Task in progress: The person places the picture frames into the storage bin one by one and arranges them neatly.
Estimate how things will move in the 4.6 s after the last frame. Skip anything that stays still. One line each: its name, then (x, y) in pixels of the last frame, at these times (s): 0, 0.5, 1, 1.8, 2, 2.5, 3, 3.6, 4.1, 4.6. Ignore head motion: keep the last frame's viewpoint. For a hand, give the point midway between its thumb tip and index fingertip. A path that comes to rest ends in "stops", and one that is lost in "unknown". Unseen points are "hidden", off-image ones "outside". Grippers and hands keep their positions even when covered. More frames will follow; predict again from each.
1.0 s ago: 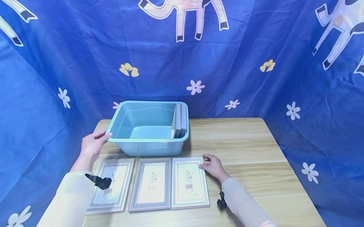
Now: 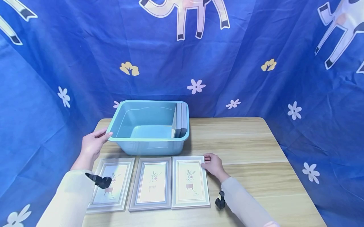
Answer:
white picture frame: (190, 181) (190, 181) (191, 181) (192, 179) (192, 179) (191, 172) (180, 158) (162, 133) (155, 109) (159, 104)
right hand: (193, 162) (192, 160) (193, 158) (194, 155) (194, 154) (194, 149) (189, 138) (180, 119) (174, 108) (171, 108)

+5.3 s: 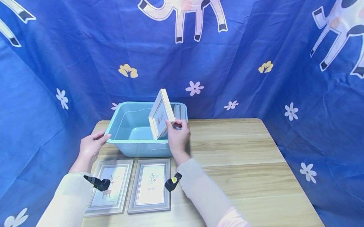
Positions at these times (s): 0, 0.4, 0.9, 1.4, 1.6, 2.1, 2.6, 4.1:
white picture frame: (161, 115) (164, 117) (166, 118) (168, 120) (170, 120) stops
right hand: (160, 120) (160, 123) (158, 126) (157, 128) (157, 129) (158, 130) (159, 131) (177, 123)

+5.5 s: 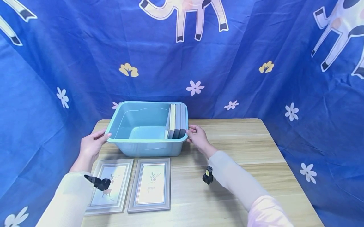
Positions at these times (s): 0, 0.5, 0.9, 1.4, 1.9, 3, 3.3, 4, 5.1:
left hand: (98, 131) (98, 130) (98, 131) (96, 131) (90, 136) (99, 157) (104, 159) (110, 159) (108, 159)

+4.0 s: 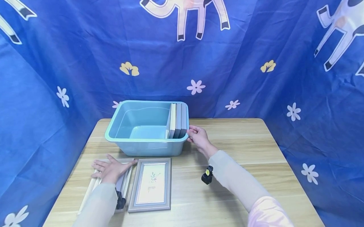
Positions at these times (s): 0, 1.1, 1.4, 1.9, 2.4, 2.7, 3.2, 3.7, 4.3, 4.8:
cream picture frame: (109, 185) (106, 184) (104, 184) (104, 181) (103, 175) (100, 166) (88, 151) (77, 134) (84, 108) (114, 102)
left hand: (110, 158) (109, 158) (108, 158) (108, 156) (106, 155) (100, 151) (84, 142) (71, 126) (77, 102) (111, 100)

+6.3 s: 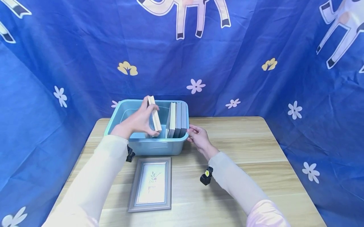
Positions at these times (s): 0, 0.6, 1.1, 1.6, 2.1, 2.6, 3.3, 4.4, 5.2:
cream picture frame: (154, 119) (159, 120) (164, 120) stops
left hand: (149, 122) (153, 124) (158, 124) (159, 124) (161, 124) (161, 122) (160, 120) (127, 125) (124, 148)

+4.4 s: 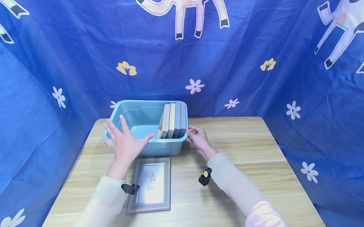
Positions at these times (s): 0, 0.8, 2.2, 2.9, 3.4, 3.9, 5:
left hand: (127, 125) (123, 149) (146, 158) (146, 158) (147, 161) (151, 161) (153, 156)

